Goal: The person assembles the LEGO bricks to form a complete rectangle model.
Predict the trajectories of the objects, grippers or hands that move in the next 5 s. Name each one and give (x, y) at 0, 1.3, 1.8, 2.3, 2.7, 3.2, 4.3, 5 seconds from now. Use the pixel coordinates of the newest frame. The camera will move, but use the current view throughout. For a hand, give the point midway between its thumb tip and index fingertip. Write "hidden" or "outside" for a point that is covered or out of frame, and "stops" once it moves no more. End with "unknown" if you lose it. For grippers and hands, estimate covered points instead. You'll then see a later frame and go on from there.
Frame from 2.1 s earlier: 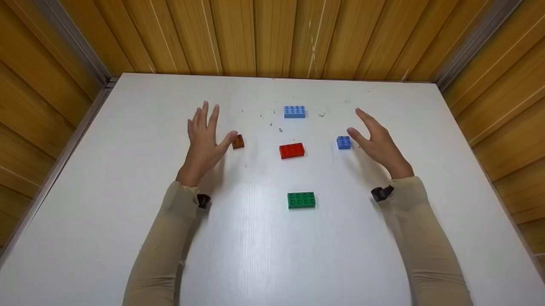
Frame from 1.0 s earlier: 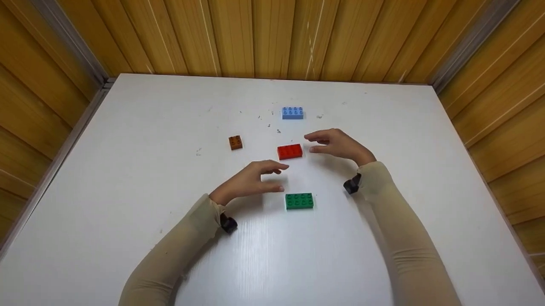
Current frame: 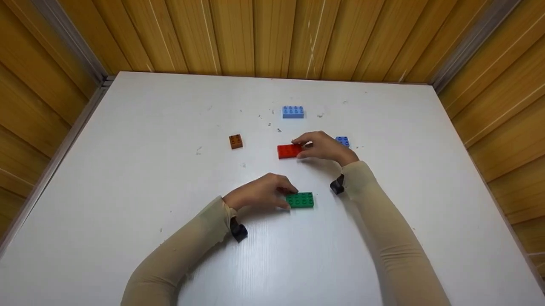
green LEGO brick: (300, 200) (287, 189) (283, 183) (280, 176) (279, 173) (279, 167) stops
red LEGO brick: (290, 150) (297, 154) (300, 158) (301, 158) (302, 159) (303, 161) stops
left hand: (298, 204) (285, 192) (282, 185) (278, 178) (277, 175) (277, 169) stops
right hand: (299, 153) (306, 158) (310, 161) (310, 162) (312, 164) (313, 165) stops

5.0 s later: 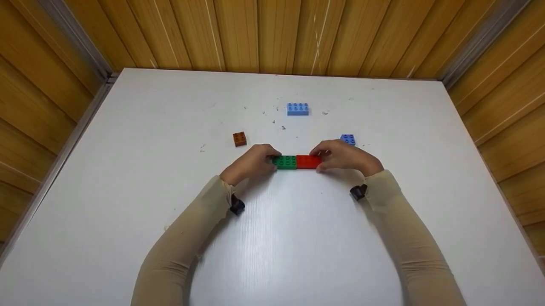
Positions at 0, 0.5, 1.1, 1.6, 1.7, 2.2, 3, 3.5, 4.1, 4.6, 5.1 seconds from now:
long light blue LEGO brick: (298, 109) (298, 109) (298, 109) (298, 109) (298, 109) (298, 109) (299, 114) (302, 119) (302, 124) (304, 128) (304, 131)
right hand: (318, 166) (312, 150) (315, 126) (314, 116) (313, 114) unknown

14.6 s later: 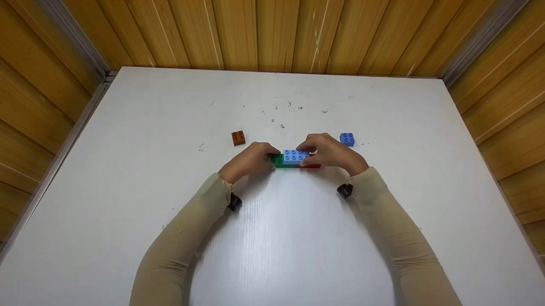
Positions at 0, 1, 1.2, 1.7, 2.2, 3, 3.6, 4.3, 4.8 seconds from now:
small brown LEGO brick: (238, 138) (238, 138) (238, 138) (238, 138) (239, 138) (241, 144) (245, 144) (255, 146) (263, 148)
left hand: (281, 162) (265, 144) (258, 142) (247, 140) (244, 145) (246, 148) (251, 148) (260, 150) (268, 152)

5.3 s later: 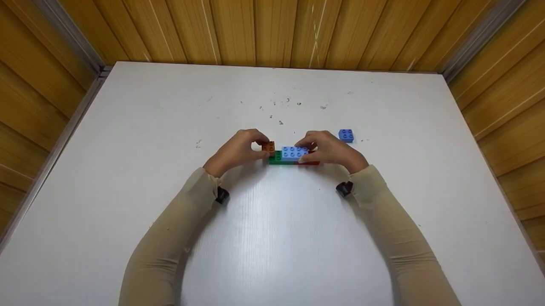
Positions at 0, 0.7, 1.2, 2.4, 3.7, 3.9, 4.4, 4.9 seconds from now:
right hand: (302, 158) (302, 158) (302, 158) (302, 157) (302, 157) (301, 157) (308, 156) (323, 149)

